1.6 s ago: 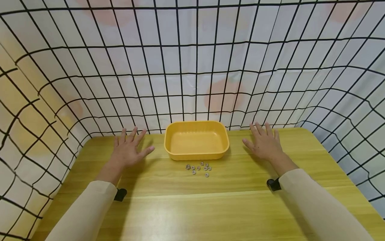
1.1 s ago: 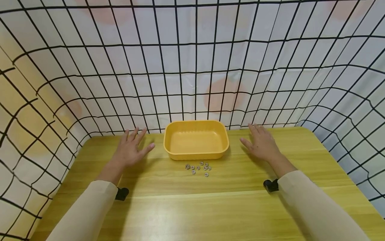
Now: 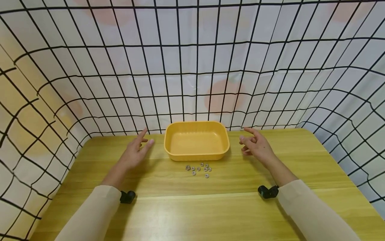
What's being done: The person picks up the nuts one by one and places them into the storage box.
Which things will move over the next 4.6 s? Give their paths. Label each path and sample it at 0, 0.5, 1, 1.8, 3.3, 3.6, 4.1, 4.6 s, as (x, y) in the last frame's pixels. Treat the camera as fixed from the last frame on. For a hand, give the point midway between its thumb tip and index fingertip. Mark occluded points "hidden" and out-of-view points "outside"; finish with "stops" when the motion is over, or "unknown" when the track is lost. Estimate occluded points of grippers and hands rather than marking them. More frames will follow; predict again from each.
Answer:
left hand: (153, 133) (155, 133) (162, 133) (170, 133) (171, 135) stops
right hand: (244, 132) (241, 137) (235, 149) (221, 167) (211, 171) stops

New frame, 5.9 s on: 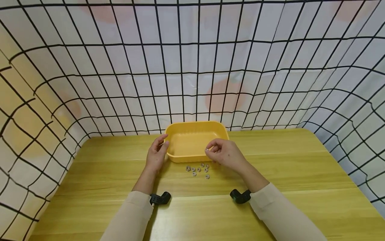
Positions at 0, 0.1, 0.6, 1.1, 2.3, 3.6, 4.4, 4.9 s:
small silver hex nut: (206, 150) (205, 149) (202, 142) (200, 137) (198, 135) (190, 135) stops
right hand: (209, 151) (208, 150) (205, 143) (203, 138) (200, 136) (200, 131) (199, 132) (200, 136)

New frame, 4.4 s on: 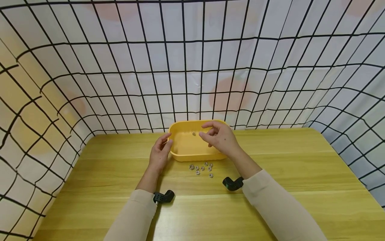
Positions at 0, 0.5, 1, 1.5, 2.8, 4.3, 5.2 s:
small silver hex nut: (211, 176) (211, 176) (211, 176) (211, 176) (211, 176) (211, 175) (212, 168)
right hand: (203, 131) (203, 135) (206, 142) (210, 150) (222, 168) (213, 177) (214, 169)

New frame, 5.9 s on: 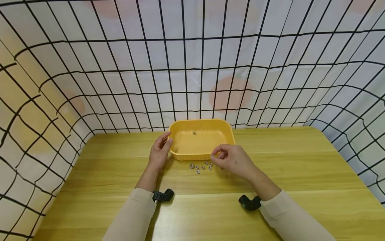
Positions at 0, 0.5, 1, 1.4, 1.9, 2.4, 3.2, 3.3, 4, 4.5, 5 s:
small silver hex nut: (212, 156) (212, 147) (211, 142) (209, 138) (208, 135) (206, 133) (205, 132) (205, 133) (203, 138) stops
right hand: (214, 158) (214, 149) (213, 144) (211, 140) (210, 136) (208, 134) stops

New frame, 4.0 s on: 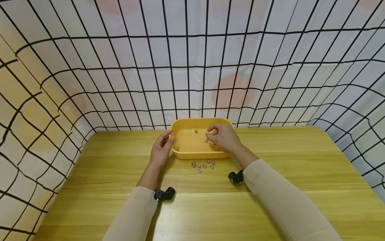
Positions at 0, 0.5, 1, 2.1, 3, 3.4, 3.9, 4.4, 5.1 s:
right hand: (209, 134) (209, 133) (209, 131) (204, 141) (206, 161) (211, 167) (217, 170) (215, 170) (212, 170)

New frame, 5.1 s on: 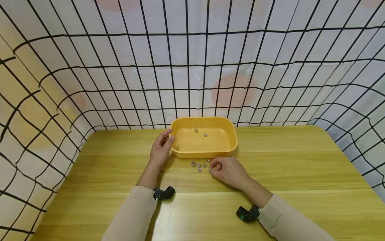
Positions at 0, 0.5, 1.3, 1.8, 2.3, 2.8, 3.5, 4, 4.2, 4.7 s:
small silver hex nut: (211, 167) (210, 166) (212, 160) (215, 155) (215, 148) (213, 142) (206, 136) stops
right hand: (212, 169) (211, 169) (215, 163) (217, 157) (217, 150) (216, 144) (209, 138) stops

